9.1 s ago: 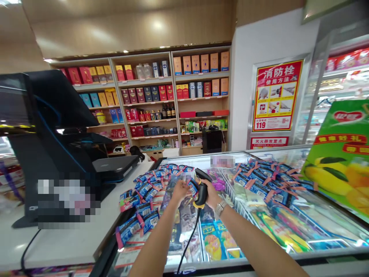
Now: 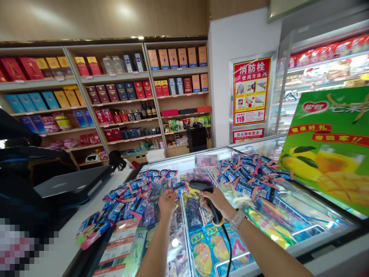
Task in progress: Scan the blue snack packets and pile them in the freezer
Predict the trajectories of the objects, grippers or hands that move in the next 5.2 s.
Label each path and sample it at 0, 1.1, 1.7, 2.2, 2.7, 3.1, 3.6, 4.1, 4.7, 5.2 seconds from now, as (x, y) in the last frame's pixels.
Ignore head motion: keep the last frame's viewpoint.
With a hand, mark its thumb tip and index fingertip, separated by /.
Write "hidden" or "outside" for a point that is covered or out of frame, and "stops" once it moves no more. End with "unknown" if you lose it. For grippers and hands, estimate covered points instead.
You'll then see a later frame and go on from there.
black and yellow barcode scanner: (208, 194) (234, 185) (172, 210) (183, 206) (197, 202) (197, 199) (194, 202) (239, 183) (238, 183) (179, 202)
blue snack packet: (179, 187) (222, 176) hidden hidden hidden hidden hidden hidden hidden hidden
blue snack packet: hidden hidden (134, 206) (170, 205) (180, 193) (176, 195) (171, 197) (215, 183) (221, 179) hidden
left hand: (179, 190)/(177, 192) (220, 177)/(222, 176) (142, 208)/(137, 204) (169, 200)/(166, 199) (179, 192)/(176, 195) unknown
right hand: (201, 193)/(204, 198) (232, 178)/(235, 180) (167, 198)/(169, 200) (178, 197)/(176, 199) (195, 193)/(193, 191) (191, 204)/(195, 209) (190, 210)/(196, 217) (236, 174)/(237, 177) (236, 176)/(236, 177) (176, 191)/(177, 193)

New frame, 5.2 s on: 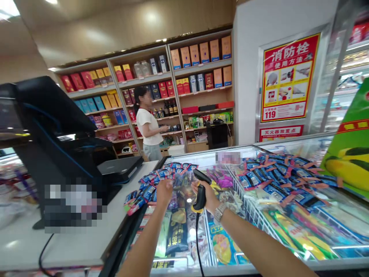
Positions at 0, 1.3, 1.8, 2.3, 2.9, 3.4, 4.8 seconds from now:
black and yellow barcode scanner: (201, 190) (226, 188) (221, 189) (236, 188) (272, 188) (243, 184) (224, 185)
blue snack packet: hidden (197, 178) (196, 179) (222, 175) (252, 170) hidden hidden
left hand: (170, 186)/(173, 182) (197, 181)/(197, 182) (197, 180)/(198, 186) unknown
right hand: (198, 181)/(198, 183) (218, 185)/(218, 187) (217, 193)/(224, 201) (229, 182)/(230, 187) (268, 178)/(269, 180) (238, 176)/(239, 176) (221, 177)/(219, 177)

